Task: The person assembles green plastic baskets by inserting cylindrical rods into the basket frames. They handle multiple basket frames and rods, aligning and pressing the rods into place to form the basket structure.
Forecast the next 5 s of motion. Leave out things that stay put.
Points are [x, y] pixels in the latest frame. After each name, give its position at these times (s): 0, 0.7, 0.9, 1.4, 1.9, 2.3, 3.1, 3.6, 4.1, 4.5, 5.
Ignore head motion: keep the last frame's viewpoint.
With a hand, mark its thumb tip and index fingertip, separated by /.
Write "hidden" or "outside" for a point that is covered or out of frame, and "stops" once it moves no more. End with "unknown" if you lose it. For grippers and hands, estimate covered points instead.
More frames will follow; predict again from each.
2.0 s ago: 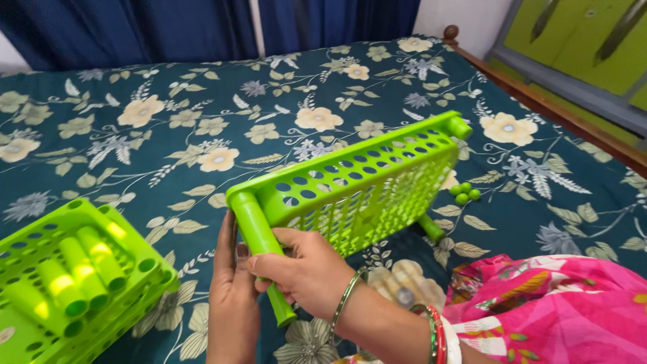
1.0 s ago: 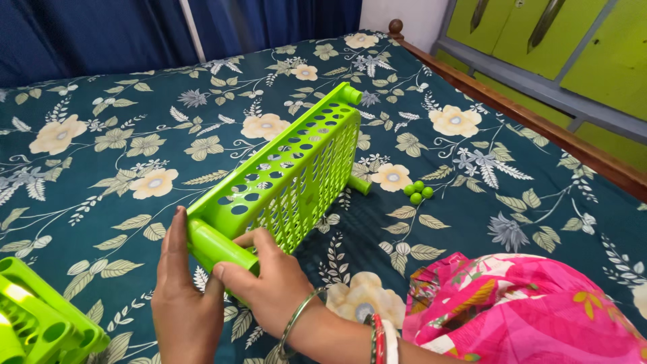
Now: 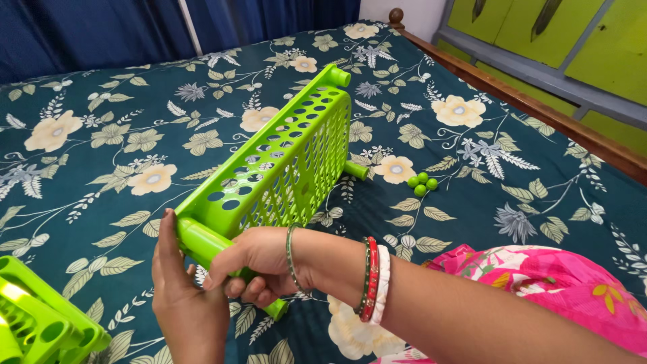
short green plastic leg tube: [217, 251] [223, 249] [222, 252] [221, 251] [217, 249] [220, 252] [216, 251] [216, 248] [223, 251] [228, 248] [238, 251]
right hand: [207, 282]/[217, 281] [212, 261]/[223, 284] [212, 269]/[205, 284] [200, 273]/[227, 284] [227, 271]/[245, 253] [214, 249]/[217, 281] [207, 264]/[221, 280] [221, 274]/[243, 254] [227, 245]/[222, 280] [248, 261]/[246, 240] [223, 279]/[253, 257]

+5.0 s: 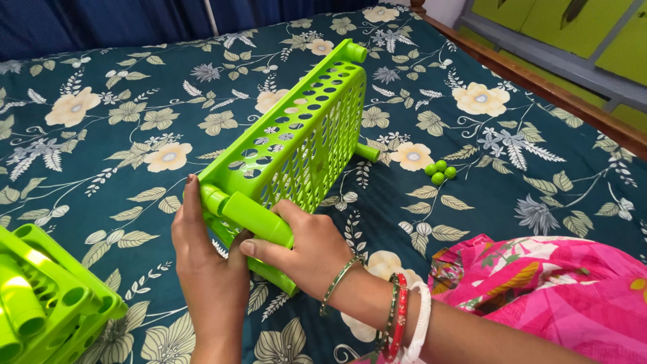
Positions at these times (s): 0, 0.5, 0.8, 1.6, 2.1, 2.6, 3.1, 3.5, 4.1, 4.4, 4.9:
green perforated plastic basket: [298, 140] [302, 140] [301, 139] [313, 147] [313, 147] [313, 147] [313, 147] [313, 147] [313, 147] [313, 147] [301, 152]
short green plastic leg tube: [259, 221] [259, 217] [258, 214] [214, 238] [39, 336] outside outside outside outside hidden hidden
left hand: [242, 236]/[189, 180] [241, 236]/[194, 173] [233, 222]/[197, 172] [130, 216]/[143, 204] outside outside outside outside outside outside [227, 173]/[159, 146]
right hand: [245, 248]/[273, 229] [241, 242]/[255, 239] [251, 220]/[254, 244] [221, 215]/[200, 269] [54, 301]/[45, 360] outside outside outside outside outside [256, 171]/[241, 136]

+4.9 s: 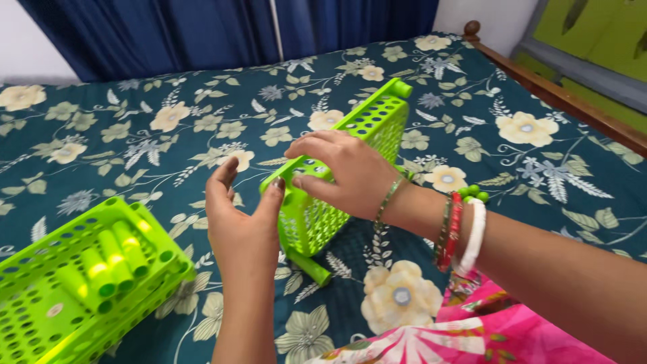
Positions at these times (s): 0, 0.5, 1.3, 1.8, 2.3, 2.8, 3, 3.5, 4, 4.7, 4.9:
green perforated plastic basket: [339, 172] [330, 167] [317, 172] [287, 148] [317, 168] [321, 161] [319, 162] [324, 156] [318, 155] [324, 151] [321, 146]
short green plastic leg tube: [309, 267] [309, 267] [274, 258] [254, 217] [234, 174] [266, 154] [265, 153] [280, 144] [255, 152] [270, 156] [262, 152]
short green plastic leg tube: [404, 174] [404, 174] [400, 183] [331, 225] [353, 240] [390, 238] stops
left hand: [277, 181]/[235, 159] [298, 210]/[243, 177] [284, 197]/[244, 167] [287, 120]/[246, 43] [223, 129]/[235, 131] [244, 116]/[260, 127] [241, 114]/[259, 124] [247, 110]/[264, 121] [232, 125]/[251, 133] [241, 123]/[262, 133] [239, 124]/[260, 132]
right hand: [297, 181]/[290, 156] [307, 214]/[288, 175] [313, 182]/[292, 125] [321, 140]/[348, 73] [378, 146]/[389, 97] [389, 131]/[415, 121] [345, 159]/[341, 163] [284, 132]/[282, 158] [268, 180]/[275, 187] [264, 172]/[274, 174] [270, 180]/[278, 184]

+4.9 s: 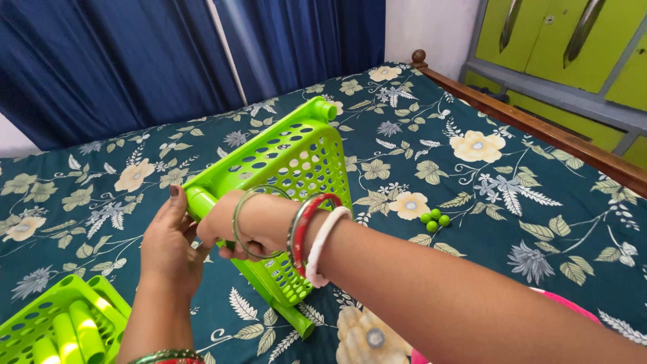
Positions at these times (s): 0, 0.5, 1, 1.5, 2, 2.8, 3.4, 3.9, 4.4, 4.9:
green perforated plastic basket: [283, 187] [284, 188] [281, 194] [277, 195] [277, 192] [276, 193] [278, 191] [282, 190] [285, 191] [300, 202]
short green plastic leg tube: [207, 209] [202, 207] [209, 219] [199, 215] [208, 217] [218, 221] [222, 220] [221, 219] [223, 223] [218, 232]
left hand: [170, 189]/[198, 192] [170, 190]/[196, 192] [163, 190]/[190, 192] [159, 192]/[186, 193] [162, 188]/[188, 188] [160, 187]/[188, 190] [164, 186]/[192, 190] [171, 181]/[196, 191] [178, 185]/[194, 190] [178, 205]/[190, 205]
right hand: [209, 242]/[218, 245] [218, 239]/[226, 227] [193, 242]/[202, 248] [216, 249]/[226, 231] [193, 237]/[193, 240] [234, 244]/[248, 228] [232, 246]/[249, 230] [233, 243]/[250, 229] [229, 251]/[252, 229] [210, 261]/[243, 239]

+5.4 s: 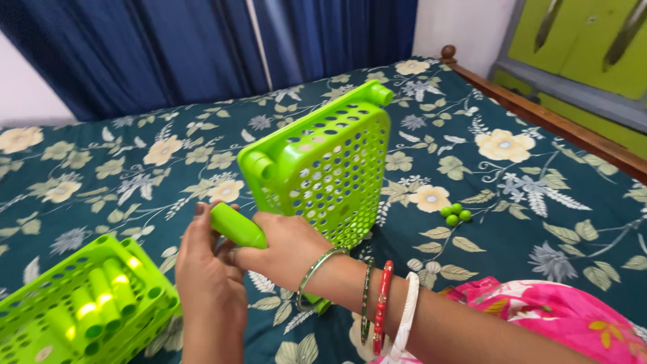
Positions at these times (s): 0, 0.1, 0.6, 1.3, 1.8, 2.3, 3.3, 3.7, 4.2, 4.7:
green perforated plastic basket: [323, 172] [323, 172] [323, 172] [323, 172] [323, 172] [323, 172] [339, 189] [339, 189] [341, 181] [341, 177]
short green plastic leg tube: [239, 226] [227, 239] [94, 355] outside outside hidden hidden hidden hidden hidden
short green plastic leg tube: [317, 303] [317, 303] [317, 303] [317, 303] [317, 303] [317, 303] [317, 303] [317, 303] [319, 291] [301, 290]
left hand: [199, 214]/[213, 206] [198, 226]/[207, 219] [46, 340]/[68, 325] outside outside outside [212, 146]/[186, 131] [254, 159]/[231, 155] [310, 221]/[267, 193] [314, 208]/[268, 174]
right hand: [233, 257]/[259, 244] [220, 270]/[242, 254] outside/[127, 336] outside outside outside [197, 133]/[208, 130] [235, 159]/[249, 156] [239, 159]/[253, 164] [255, 129]/[273, 134]

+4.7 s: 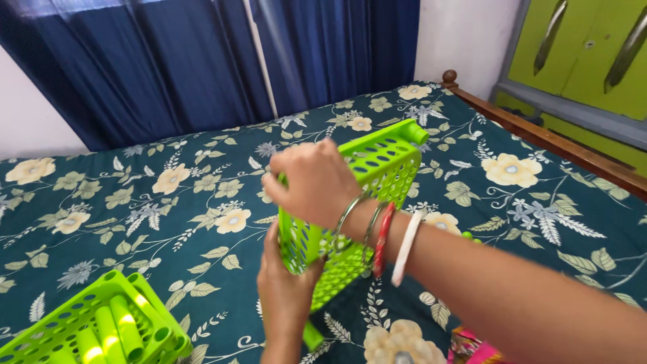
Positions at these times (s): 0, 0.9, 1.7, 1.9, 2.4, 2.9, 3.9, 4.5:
green perforated plastic basket: [349, 212] [321, 246] [347, 253] [344, 238] [340, 238] [349, 230] stops
short green plastic leg tube: [310, 336] [203, 315] [257, 294] [268, 291] [304, 284] [297, 294] [280, 290] [288, 299]
left hand: [324, 254]/[276, 219] [356, 243]/[333, 185] [254, 263]/[244, 252] [253, 266]/[247, 253] [276, 250]/[285, 257] [267, 269]/[277, 270] [264, 272]/[276, 273] [261, 272]/[272, 274]
right hand: [265, 179]/[282, 182] [378, 237]/[338, 179] [412, 232]/[377, 192] [410, 209]/[371, 174] [376, 204]/[373, 171] [303, 303]/[300, 314] [311, 304]/[316, 296] [301, 304]/[300, 318]

